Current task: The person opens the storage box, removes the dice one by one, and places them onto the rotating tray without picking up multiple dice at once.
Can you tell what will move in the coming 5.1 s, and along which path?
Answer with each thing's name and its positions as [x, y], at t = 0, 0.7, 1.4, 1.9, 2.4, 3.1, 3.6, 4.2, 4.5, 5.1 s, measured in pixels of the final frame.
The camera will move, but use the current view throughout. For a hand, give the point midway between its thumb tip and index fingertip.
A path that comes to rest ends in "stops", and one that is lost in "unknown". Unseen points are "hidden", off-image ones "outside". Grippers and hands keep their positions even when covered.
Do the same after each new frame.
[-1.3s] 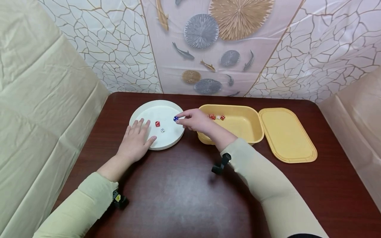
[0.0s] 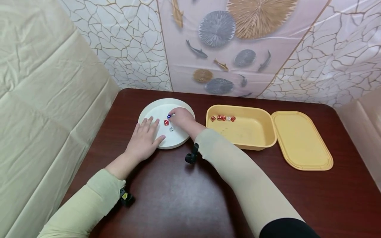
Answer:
right hand: [174, 118] [173, 113] [187, 108] [209, 111] [229, 114] [239, 118] [238, 119] stops

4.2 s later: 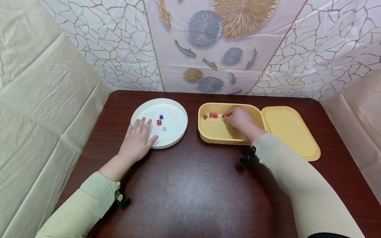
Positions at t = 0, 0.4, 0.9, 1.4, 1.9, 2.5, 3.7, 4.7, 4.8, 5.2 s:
red die: [224, 116] [225, 116] [225, 116] [214, 113] [196, 114] [173, 115] [165, 122] stops
right hand: [228, 118] [228, 117] [227, 116] [218, 114] [200, 116] [177, 117] [171, 122] [172, 115] [174, 114] [190, 111]

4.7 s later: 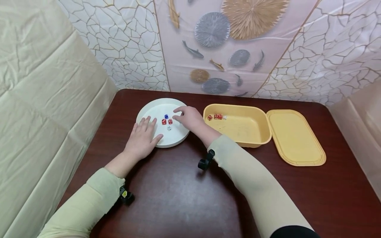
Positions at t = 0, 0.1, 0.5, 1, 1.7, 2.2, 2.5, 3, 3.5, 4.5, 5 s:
white die: [225, 117] [225, 117] [225, 117] [225, 117] [225, 117] [225, 117] [226, 118] [225, 117] [225, 117] [222, 112] [205, 108]
right hand: [177, 114] [180, 114] [195, 112] [222, 112] [230, 116] [230, 117] [230, 118] [228, 118] [229, 117] [225, 113] [208, 110]

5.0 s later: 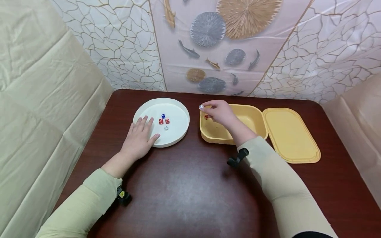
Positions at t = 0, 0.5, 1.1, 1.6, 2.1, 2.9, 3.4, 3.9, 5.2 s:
white die: [201, 107] [180, 106] [168, 114] stops
right hand: [204, 110] [183, 109] [172, 114] [173, 116] [174, 116] [184, 106] [209, 108] [223, 112] [221, 117]

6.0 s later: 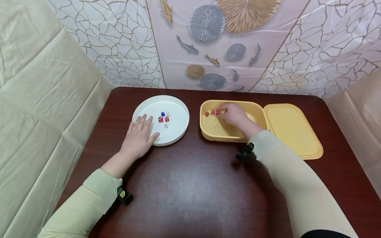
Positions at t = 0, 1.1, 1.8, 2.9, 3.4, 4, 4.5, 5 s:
red die: [218, 112] [223, 106] [216, 103] [177, 111] [166, 126] [163, 132] stops
right hand: [220, 113] [226, 108] [218, 105] [179, 114] [169, 127] [168, 132] [168, 130] [171, 121]

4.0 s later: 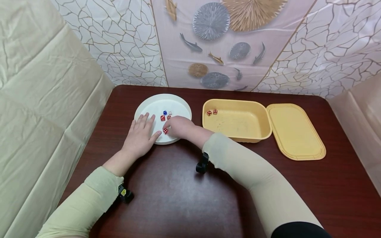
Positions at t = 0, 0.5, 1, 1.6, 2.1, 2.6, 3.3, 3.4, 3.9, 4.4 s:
right hand: [171, 131] [170, 128] [174, 120] [204, 109] [222, 108] [221, 110] [219, 112] stops

